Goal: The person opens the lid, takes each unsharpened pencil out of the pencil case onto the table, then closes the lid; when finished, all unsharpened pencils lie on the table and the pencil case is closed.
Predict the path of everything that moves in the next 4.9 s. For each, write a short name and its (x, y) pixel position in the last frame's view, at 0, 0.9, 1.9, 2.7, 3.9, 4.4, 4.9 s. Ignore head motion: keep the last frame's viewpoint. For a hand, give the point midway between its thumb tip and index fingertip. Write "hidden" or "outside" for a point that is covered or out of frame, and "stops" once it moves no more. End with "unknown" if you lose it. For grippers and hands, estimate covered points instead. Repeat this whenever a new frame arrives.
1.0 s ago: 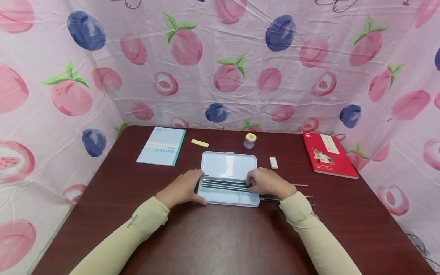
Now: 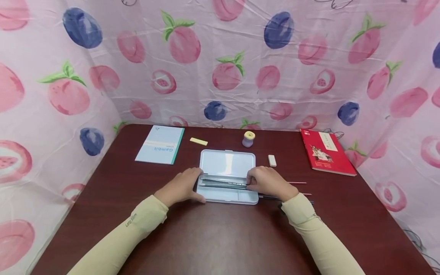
dark pencil with white eraser tip: (226, 183) (249, 176) (275, 181) (280, 185) stops
right hand: (252, 188) (274, 181) (300, 186) (304, 189) stops

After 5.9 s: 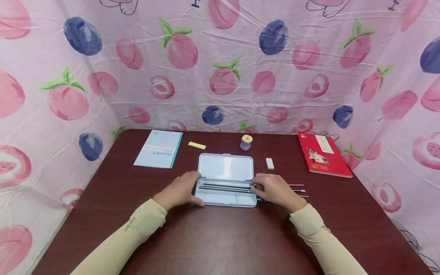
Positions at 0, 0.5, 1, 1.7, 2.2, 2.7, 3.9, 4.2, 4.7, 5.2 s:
black pencil: (226, 186) (226, 186) (226, 186) (226, 184) (227, 183) (234, 184) (266, 185) (275, 186) (278, 183) (277, 180)
right hand: (255, 189) (250, 190) (251, 190) (251, 190) (253, 188) (263, 188) (292, 188) (299, 188) (307, 187) (303, 183)

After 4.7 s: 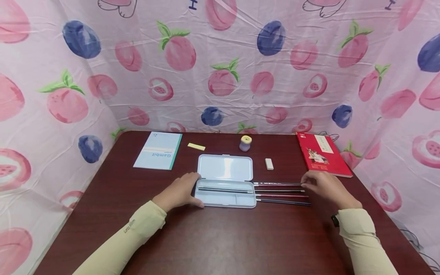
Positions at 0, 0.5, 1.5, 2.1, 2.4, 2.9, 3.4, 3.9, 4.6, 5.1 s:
right hand: (306, 187) (302, 183) (300, 181) (277, 180) (257, 186) (249, 193) (248, 190) (248, 190) (249, 190) (255, 190)

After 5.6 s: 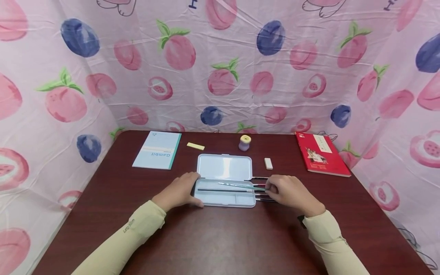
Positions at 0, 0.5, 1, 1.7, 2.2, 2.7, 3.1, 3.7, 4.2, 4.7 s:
teal green pencil: (244, 186) (261, 196) (278, 206) (281, 214) stops
right hand: (272, 192) (289, 200) (301, 210) (307, 217) (307, 217) (295, 204) (270, 190) (250, 190) stops

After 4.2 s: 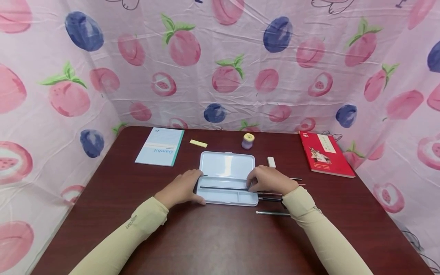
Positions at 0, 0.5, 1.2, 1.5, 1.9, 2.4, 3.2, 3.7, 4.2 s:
dark blue pencil: (226, 189) (226, 189) (227, 187) (227, 186) (228, 184) (231, 181) (248, 190) (265, 207) (278, 221)
right hand: (253, 190) (253, 190) (254, 190) (254, 190) (254, 190) (258, 188) (278, 197) (296, 213) (310, 225)

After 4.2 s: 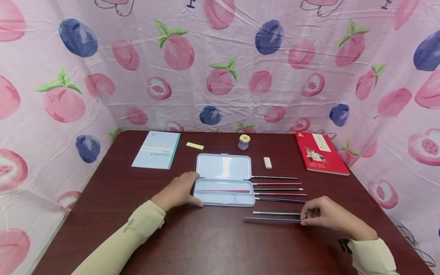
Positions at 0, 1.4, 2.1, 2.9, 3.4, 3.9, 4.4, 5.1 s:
red pencil: (224, 191) (224, 191) (224, 191) (224, 190) (228, 188) (247, 186) (272, 195) (284, 204)
right hand: (306, 222) (279, 201) (251, 190) (250, 191) (253, 187) (273, 188) (300, 199) (314, 208)

